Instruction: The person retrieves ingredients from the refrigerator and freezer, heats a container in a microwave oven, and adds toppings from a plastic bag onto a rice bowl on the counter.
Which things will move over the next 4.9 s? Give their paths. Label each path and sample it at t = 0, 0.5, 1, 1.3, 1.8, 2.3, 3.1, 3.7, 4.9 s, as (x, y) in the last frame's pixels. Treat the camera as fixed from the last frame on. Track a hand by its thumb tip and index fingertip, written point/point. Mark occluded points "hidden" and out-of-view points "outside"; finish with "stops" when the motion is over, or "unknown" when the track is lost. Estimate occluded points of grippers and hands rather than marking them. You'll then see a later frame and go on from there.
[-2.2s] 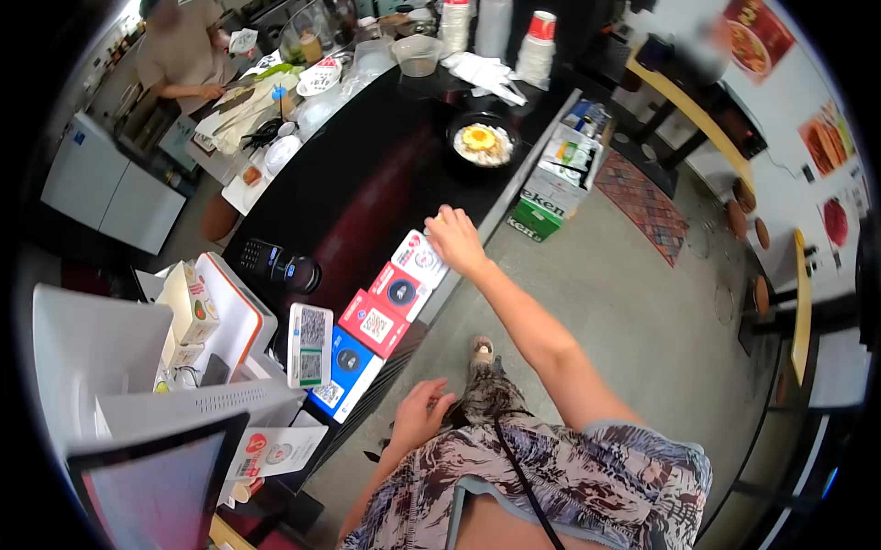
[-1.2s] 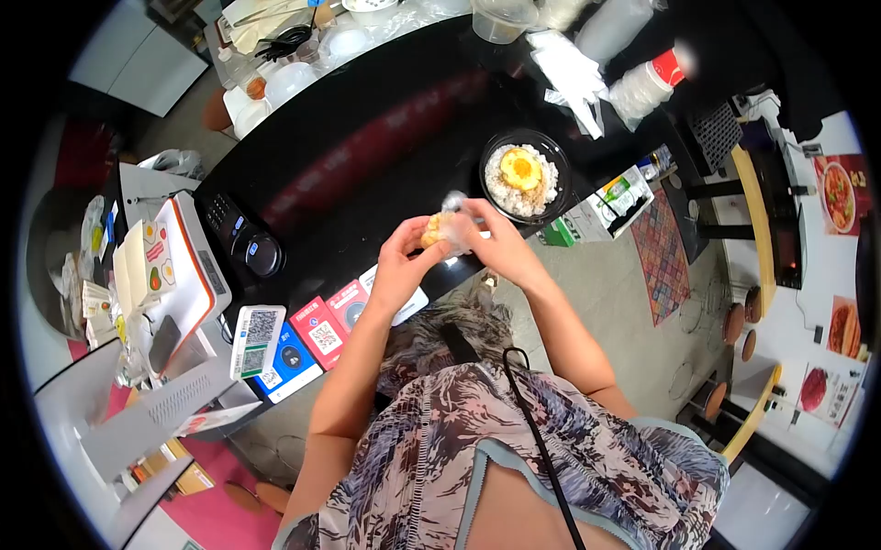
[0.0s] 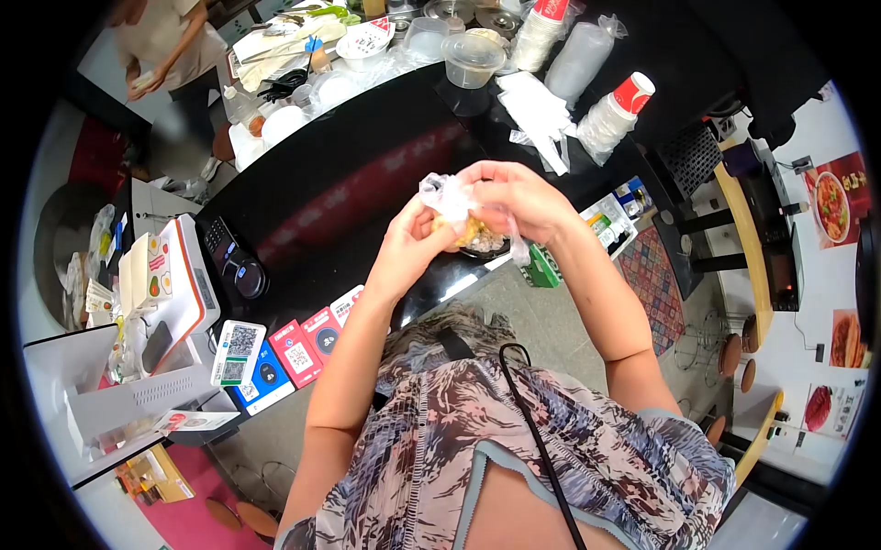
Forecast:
small clear plastic bag of corn kernels: (454, 208) (462, 184) (477, 192) (465, 181) (408, 182) (391, 198) (407, 174) (426, 179) (486, 180)
left hand: (457, 218)/(452, 197) (455, 203)/(454, 202) (472, 219)/(473, 194) (468, 201)/(460, 189) (406, 204)/(404, 196) (388, 205)/(397, 198) (406, 204)/(396, 195) (410, 205)/(404, 203) (473, 204)/(466, 202)
right hand: (471, 183)/(462, 185) (463, 214)/(473, 211) (474, 219)/(475, 211) (484, 196)/(488, 193) (416, 201)/(422, 190) (402, 197)/(406, 191) (414, 191)/(413, 196) (421, 200)/(418, 207) (475, 202)/(479, 205)

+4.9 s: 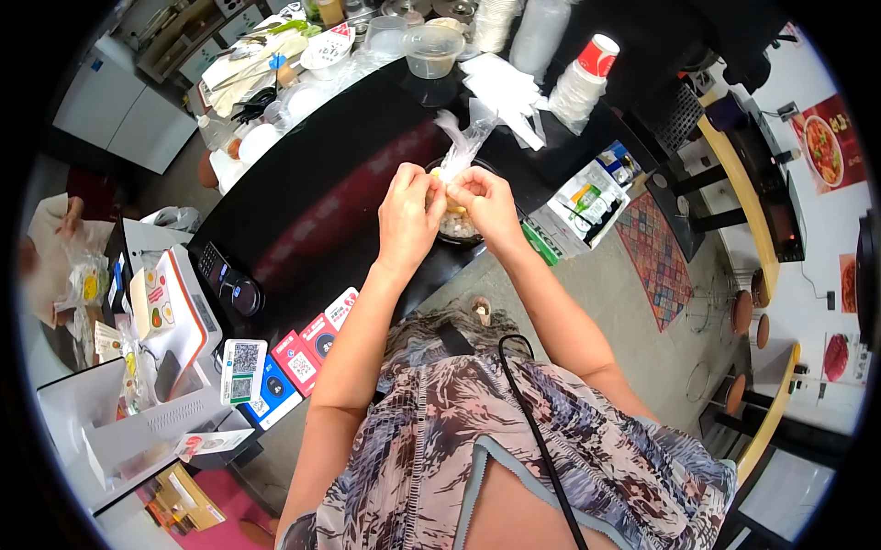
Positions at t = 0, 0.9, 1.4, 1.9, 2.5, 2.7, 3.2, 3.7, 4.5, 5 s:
small clear plastic bag of corn kernels: (453, 165) (468, 177) (470, 163) (466, 174) (464, 174) (463, 168) (460, 171) (466, 179) (470, 189) (462, 188)
left hand: (443, 192)/(434, 190) (452, 193)/(446, 194) (469, 195)/(461, 194) (460, 195)/(454, 193) (460, 195)/(449, 189) (460, 191)/(449, 192) (448, 191)/(435, 193) (451, 197)/(445, 191) (452, 207)/(454, 194) (461, 208)/(449, 194)
right hand: (447, 188)/(451, 191) (459, 195)/(462, 200) (473, 192)/(480, 192) (476, 184)/(484, 187) (471, 193)/(478, 195) (467, 195)/(474, 195) (467, 188)/(478, 188) (471, 200)/(474, 199) (481, 209)/(479, 203) (474, 205)/(472, 197)

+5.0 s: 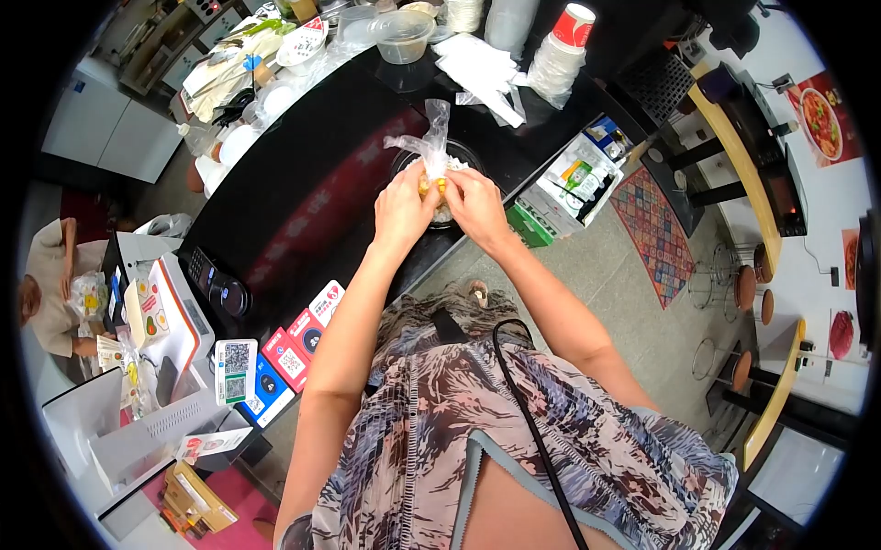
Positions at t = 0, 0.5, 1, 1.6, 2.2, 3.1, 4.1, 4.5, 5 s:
small clear plastic bag of corn kernels: (435, 165) (441, 164) (447, 171) (444, 189) (417, 191) (433, 202) (407, 200) (428, 206) (437, 204)
left hand: (436, 186)/(422, 173) (435, 184)/(429, 177) (431, 189)/(429, 170) (435, 206)/(434, 175) (408, 191)/(415, 173) (423, 192)/(427, 177) (395, 184)/(403, 171) (408, 198)/(412, 189) (417, 196)/(421, 187)
right hand: (449, 182)/(446, 174) (450, 178)/(453, 178) (461, 191)/(459, 173) (462, 199)/(457, 176) (435, 199)/(437, 187) (455, 195)/(448, 184) (430, 193)/(422, 184) (448, 193)/(440, 184) (454, 191)/(446, 185)

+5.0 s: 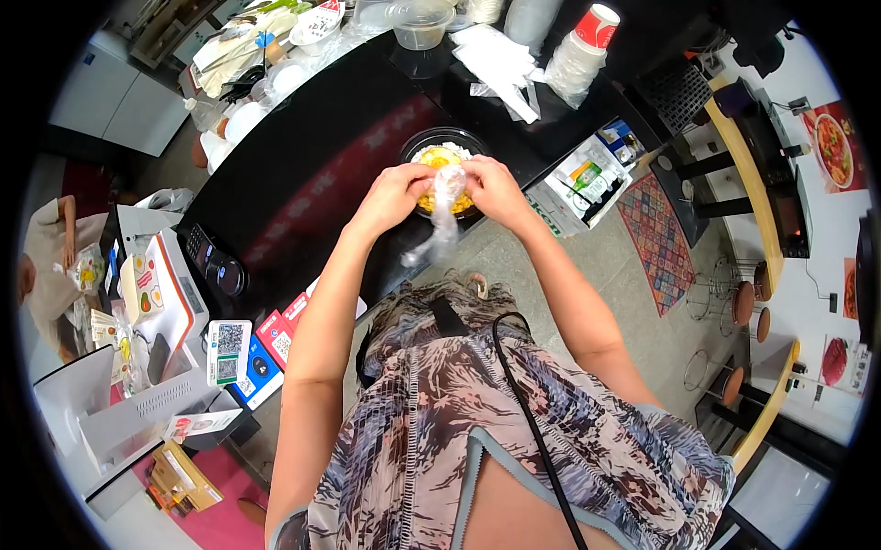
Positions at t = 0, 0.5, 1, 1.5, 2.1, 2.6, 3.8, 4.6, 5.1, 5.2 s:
small clear plastic bag of corn kernels: (447, 191) (475, 187) (476, 186) (477, 168) (483, 178) (478, 177) (460, 144) (471, 157) (476, 166) (478, 166)
left hand: (427, 182)/(432, 173) (458, 188)/(461, 168) (460, 185)/(461, 177) (465, 181)/(460, 171) (459, 179)/(460, 170) (465, 174)/(460, 170) (451, 164)/(453, 165) (457, 170)/(457, 166) (462, 166)/(463, 167) (463, 165)/(463, 166)
right hand: (466, 180)/(458, 172) (484, 168)/(476, 165) (483, 169)/(475, 164) (481, 177)/(475, 164) (503, 175)/(486, 175) (487, 178)/(483, 163) (485, 152)/(476, 155) (482, 169)/(480, 159) stops

